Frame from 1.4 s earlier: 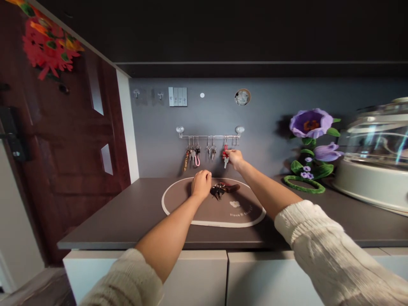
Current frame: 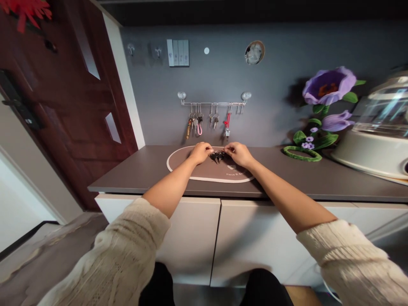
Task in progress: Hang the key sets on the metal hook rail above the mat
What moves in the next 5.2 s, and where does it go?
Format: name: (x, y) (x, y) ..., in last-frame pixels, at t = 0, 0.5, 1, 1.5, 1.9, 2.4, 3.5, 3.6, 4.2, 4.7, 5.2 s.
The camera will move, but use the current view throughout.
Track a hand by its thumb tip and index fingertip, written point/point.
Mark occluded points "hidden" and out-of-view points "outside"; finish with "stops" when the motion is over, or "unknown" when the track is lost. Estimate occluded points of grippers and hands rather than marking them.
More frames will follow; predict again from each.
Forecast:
key set with brown leather fob: (219, 156) (218, 157) (217, 152) (218, 149) (217, 148) (216, 148) (216, 146) (216, 146) (220, 145) (233, 135) (237, 125)
left hand: (212, 151)/(213, 152) (211, 152)/(212, 154) (211, 145)/(213, 147) (214, 140)/(217, 144) (214, 139)/(216, 141) (213, 138)/(216, 139) (215, 134)/(219, 135) (215, 133)/(219, 135) (218, 134)/(220, 135) (214, 138)/(216, 141) (213, 140)/(215, 143)
right hand: (226, 150)/(224, 152) (224, 151)/(222, 152) (224, 149)/(222, 150) (222, 144)/(220, 144) (221, 146)/(221, 143) (224, 142)/(224, 144) (219, 143)/(220, 142) (219, 144)/(221, 142) (224, 138)/(225, 140) (238, 121)/(240, 125) (240, 115)/(243, 115)

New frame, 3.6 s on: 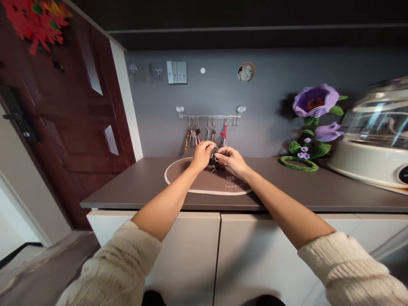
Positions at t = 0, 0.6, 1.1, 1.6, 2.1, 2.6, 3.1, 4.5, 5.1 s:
key set with brown leather fob: (214, 157) (218, 156) (231, 145) (233, 135) (230, 136) (230, 138) (227, 139) stops
left hand: (213, 145)/(216, 146) (215, 145)/(217, 146) (211, 149)/(214, 153) (210, 151)/(212, 154) (209, 151)/(212, 155) (209, 151)/(212, 155) (210, 151)/(212, 154) (210, 159)/(213, 161) (213, 160)/(215, 161)
right hand: (217, 155)/(218, 153) (222, 149)/(223, 152) (234, 133)/(236, 136) (236, 126)/(238, 127) (232, 126)/(233, 127) (232, 129)/(232, 131) (236, 128)/(235, 130) (222, 163)/(219, 162) (220, 160)/(221, 160)

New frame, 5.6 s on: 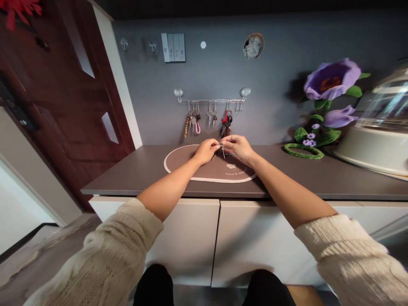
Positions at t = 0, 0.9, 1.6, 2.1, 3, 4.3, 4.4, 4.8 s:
key ring with black-headed key: (222, 150) (220, 144) (227, 136) (238, 123) (236, 124) (236, 121) stops
left hand: (218, 146)/(220, 148) (218, 139)/(218, 140) (217, 141)/(219, 142) (217, 145)/(219, 148) (217, 145)/(219, 149) (220, 150)/(222, 153) (221, 152)/(223, 154) (222, 156)/(224, 156)
right hand: (221, 142)/(222, 142) (223, 139)/(223, 141) (229, 132)/(230, 135) (241, 117)/(244, 120) (239, 113)/(241, 113) (231, 154)/(231, 152) (230, 156)/(229, 154) (230, 155)/(229, 156)

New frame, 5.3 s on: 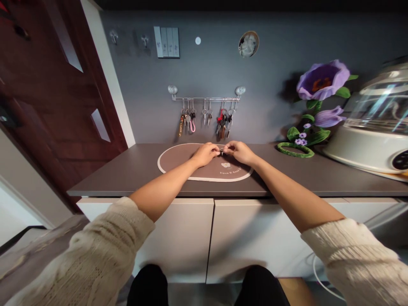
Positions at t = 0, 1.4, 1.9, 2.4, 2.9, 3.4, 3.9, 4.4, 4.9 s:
small key with orange-red tag: (222, 153) (223, 146) (238, 123) (241, 113) (240, 115) (240, 117) (239, 119) (235, 115) (235, 115)
left hand: (218, 153)/(219, 154) (219, 142)/(219, 144) (214, 144)/(214, 148) (213, 144)/(214, 148) (212, 144)/(213, 148) (212, 144)/(213, 148) (212, 144)/(213, 147) (210, 142)/(209, 136) (192, 158)/(175, 124)
right hand: (224, 150)/(225, 151) (227, 139)/(227, 140) (239, 116)/(242, 120) (241, 109)/(242, 111) (240, 112)/(241, 114) (238, 113)/(240, 114) (241, 117)/(241, 114) (234, 131)/(235, 128) (218, 152)/(236, 124)

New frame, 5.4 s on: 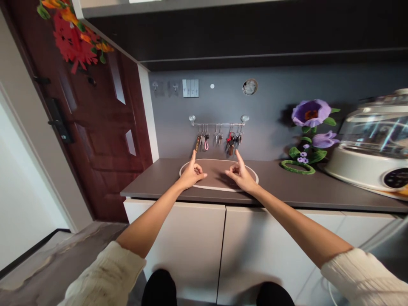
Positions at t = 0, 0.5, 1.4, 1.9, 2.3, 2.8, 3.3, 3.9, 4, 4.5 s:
key set with red strap: (229, 140) (229, 140) (231, 143) (233, 139) (235, 135) (227, 166) stops
key set with brown leather fob: (231, 145) (231, 145) (235, 139) (240, 135) (243, 130) (239, 134) (238, 167) (236, 170) stops
key ring with black-headed key: (237, 139) (237, 139) (239, 136) (243, 133) (246, 129) (241, 124) (231, 164) hidden hidden hidden
small key with orange-red tag: (240, 139) (240, 139) (242, 136) (245, 134) (249, 130) (237, 122) (230, 163) (229, 169) stops
key set with amber beaded charm: (198, 144) (198, 144) (201, 138) (201, 131) (205, 124) (205, 143) (198, 161) hidden hidden hidden
key set with pink loop: (206, 144) (206, 144) (211, 144) (210, 138) (211, 133) (204, 152) (199, 167) stops
bunch of plain silver keys: (218, 139) (218, 139) (218, 139) (218, 139) (218, 139) (218, 139) (218, 139) (219, 139) (221, 139) (221, 130)
left hand: (206, 174)/(193, 151) (203, 145)/(193, 138) (211, 133)/(207, 136) (209, 128)/(201, 128) (213, 124)/(206, 121) (212, 147)/(207, 140) (205, 165)/(203, 161) (204, 172)/(207, 161) stops
right hand: (227, 172)/(234, 152) (238, 141)/(248, 136) (232, 135)/(239, 137) (237, 130)/(242, 134) (240, 124)/(244, 128) (232, 125)/(236, 124) (234, 165)/(231, 161) (216, 140)/(218, 140) (220, 138)/(220, 139) (222, 129)/(222, 130)

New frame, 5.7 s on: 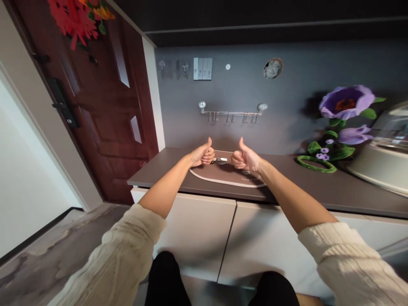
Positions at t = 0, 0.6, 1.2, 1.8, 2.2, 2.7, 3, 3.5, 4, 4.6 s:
key set with pink loop: (209, 159) (209, 159) (209, 159) (210, 159) (211, 158) (216, 147) (221, 142) (220, 144) (219, 147) (219, 154)
left hand: (210, 138)/(206, 154) (199, 142)/(199, 161) (210, 139)/(206, 148) (211, 159)/(209, 160) (211, 154)/(210, 157) (217, 139)/(215, 144) (219, 137)/(218, 142) (220, 140)/(217, 142) (220, 143)/(218, 147) (225, 144)/(222, 145)
right hand: (241, 139)/(241, 159) (249, 146)/(248, 166) (231, 140)/(227, 147) (225, 150)/(222, 149) (223, 151)/(221, 151) (225, 148)/(223, 146) (224, 146)/(224, 145) (226, 145)/(224, 146) (230, 141)/(228, 144) (226, 142)/(226, 143)

